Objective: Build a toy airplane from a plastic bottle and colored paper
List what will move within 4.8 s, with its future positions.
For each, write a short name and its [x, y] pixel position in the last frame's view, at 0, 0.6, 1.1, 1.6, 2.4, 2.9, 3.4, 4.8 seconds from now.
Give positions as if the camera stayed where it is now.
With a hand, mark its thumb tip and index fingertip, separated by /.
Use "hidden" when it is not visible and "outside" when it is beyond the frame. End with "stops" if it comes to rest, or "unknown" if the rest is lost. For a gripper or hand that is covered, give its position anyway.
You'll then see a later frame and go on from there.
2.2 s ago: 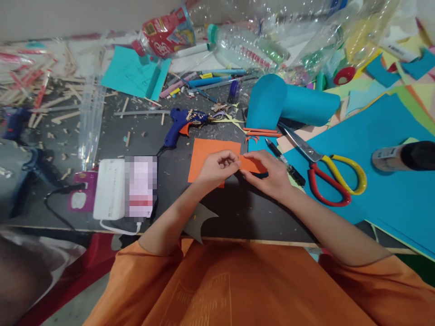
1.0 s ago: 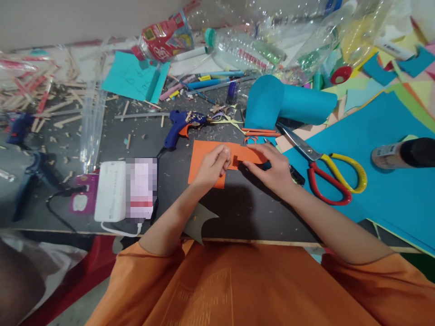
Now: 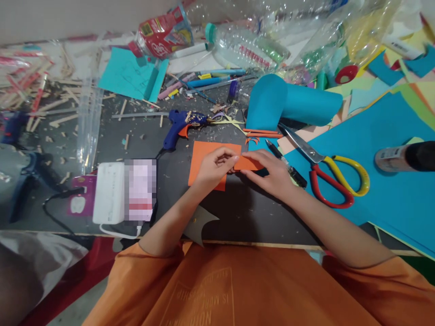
left hand: [243, 158]/[234, 160] [237, 158]/[232, 164] [231, 148]/[223, 161] [245, 160]/[232, 166] [234, 153]/[226, 160] [236, 155]/[228, 160] [239, 161]/[237, 164] [241, 161]/[237, 165]
right hand: [242, 169]/[238, 158] [240, 173]/[237, 161] [243, 169]/[239, 157] [243, 169]/[239, 156] [260, 154]/[254, 168] [251, 170]/[242, 167] [248, 168]/[244, 167] [245, 162]/[252, 171]

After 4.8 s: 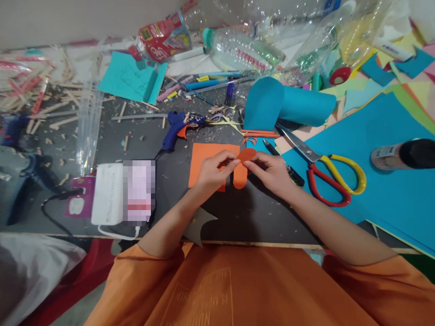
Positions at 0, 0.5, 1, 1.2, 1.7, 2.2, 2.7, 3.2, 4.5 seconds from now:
orange paper strip with rounded ends: [241, 166] [242, 165] [243, 161] [243, 161] [243, 163] [239, 164] [243, 162] [232, 150] [245, 167]
left hand: [239, 160]/[235, 165] [240, 160]/[234, 166] [241, 161]/[236, 163] [240, 162]/[234, 166] [239, 161]/[231, 171] [240, 159]/[231, 161] [242, 162]/[234, 165] [234, 150]/[225, 154] [240, 165]/[241, 168]
right hand: [242, 162]/[250, 171] [242, 161]/[252, 171] [242, 161]/[245, 168] [242, 160]/[248, 168] [242, 160]/[254, 170] [237, 169]/[246, 171] [242, 162]/[253, 170] [238, 176]/[238, 173] [241, 167]/[245, 167]

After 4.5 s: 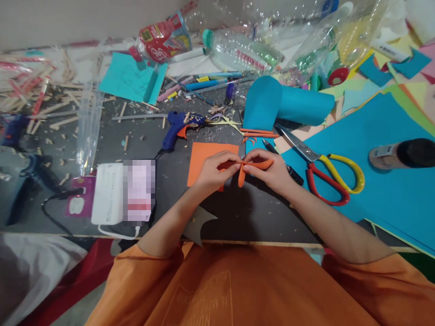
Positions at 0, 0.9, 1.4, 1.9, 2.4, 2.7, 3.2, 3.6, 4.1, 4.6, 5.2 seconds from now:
orange paper strip with rounded ends: [245, 167] [242, 161] [239, 158] [238, 164] [239, 165] [239, 166] [238, 167] [237, 169] [237, 155] [247, 162] [260, 155]
orange paper sheet: [207, 158] [207, 158] [207, 158] [207, 158] [207, 158] [207, 158] [207, 158] [207, 158] [207, 158] [207, 158] [218, 164]
left hand: [240, 164]/[240, 167] [239, 162]/[234, 166] [236, 158]/[229, 168] [240, 159]/[236, 156] [244, 163]/[234, 167] [245, 164]/[234, 168] [245, 163]/[230, 170] [244, 161]/[232, 167] [230, 152]/[225, 153] [246, 163]/[239, 158] [224, 156]/[223, 140]
right hand: [241, 166]/[244, 167] [241, 162]/[248, 170] [244, 159]/[246, 167] [241, 164]/[247, 170] [243, 166]/[251, 172] [243, 168]/[252, 174] [240, 169]/[250, 175] [239, 168]/[249, 175] [255, 148]/[251, 157] [241, 164]/[245, 163] [258, 150]/[255, 153]

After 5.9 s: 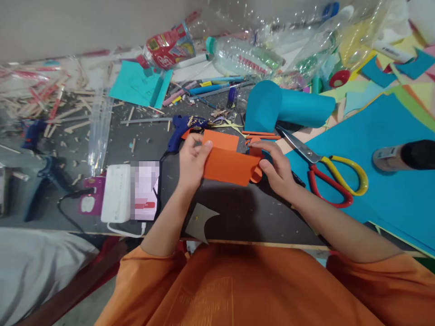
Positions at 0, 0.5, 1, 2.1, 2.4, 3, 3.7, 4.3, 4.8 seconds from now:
orange paper strip with rounded ends: [257, 168] [270, 177] [270, 177] [270, 177] [270, 177] [270, 177] [270, 177] [270, 177] hidden
orange paper sheet: [226, 160] [223, 151] [242, 168] [243, 170] [241, 176] [241, 175] [242, 171] [237, 180] [234, 164]
left hand: [214, 140]/[203, 146] [200, 137]/[197, 144] [226, 155]/[225, 151] [234, 158]/[233, 154] [232, 160]/[235, 157] [222, 163]/[241, 162] [235, 160]/[233, 152] [237, 168]/[235, 149] [241, 162]/[236, 154]
right hand: [260, 162]/[249, 149] [252, 158]/[254, 142] [267, 145]/[260, 143] [255, 155]/[254, 148] [254, 158]/[250, 153] [272, 150]/[251, 158] [254, 160]/[250, 154] [250, 174]/[240, 166] [248, 171]/[243, 160]

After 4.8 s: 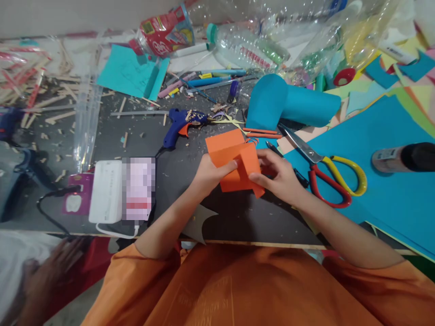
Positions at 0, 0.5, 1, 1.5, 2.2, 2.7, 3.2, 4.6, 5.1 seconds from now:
orange paper sheet: [235, 163] [240, 171] [238, 170] [238, 171] [238, 171] [238, 172] [233, 167] [226, 160] [228, 157]
left hand: [243, 161]/[237, 152] [242, 163]/[244, 163] [249, 166]/[243, 167] [248, 165]/[245, 164] [246, 164]/[246, 160] [246, 165]/[244, 162] [242, 160]/[240, 154] [228, 147]/[226, 144] [232, 151]/[227, 146]
right hand: [251, 171]/[245, 159] [250, 178]/[237, 172] [242, 180]/[235, 172] [251, 168]/[236, 171] [254, 160]/[265, 175] [253, 161]/[267, 174] [248, 167]/[255, 178] [245, 171]/[247, 178] [254, 163]/[255, 173]

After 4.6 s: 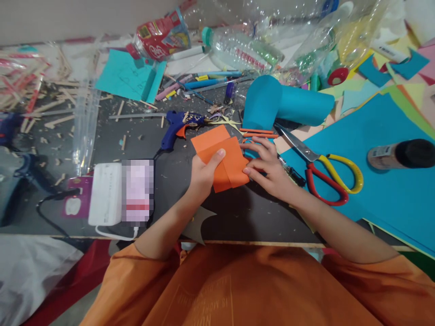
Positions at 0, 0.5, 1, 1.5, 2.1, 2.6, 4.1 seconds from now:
orange paper sheet: [223, 160] [225, 158] [244, 177] [237, 148] [255, 148] [226, 130] [226, 123]
scissors with red and yellow handles: [317, 162] [317, 162] [317, 162] [317, 162] [317, 162] [317, 162] [314, 213]
left hand: [224, 148]/[222, 145] [228, 152]/[224, 147] [231, 168]/[233, 141] [215, 149]/[219, 146] [227, 158]/[229, 162] [213, 151]/[209, 161] [219, 147]/[213, 152]
right hand: [241, 171]/[244, 178] [250, 163]/[252, 173] [257, 159]/[263, 171] [253, 169]/[245, 160] [264, 159]/[262, 159] [283, 149]/[275, 138] [310, 228]/[293, 210]

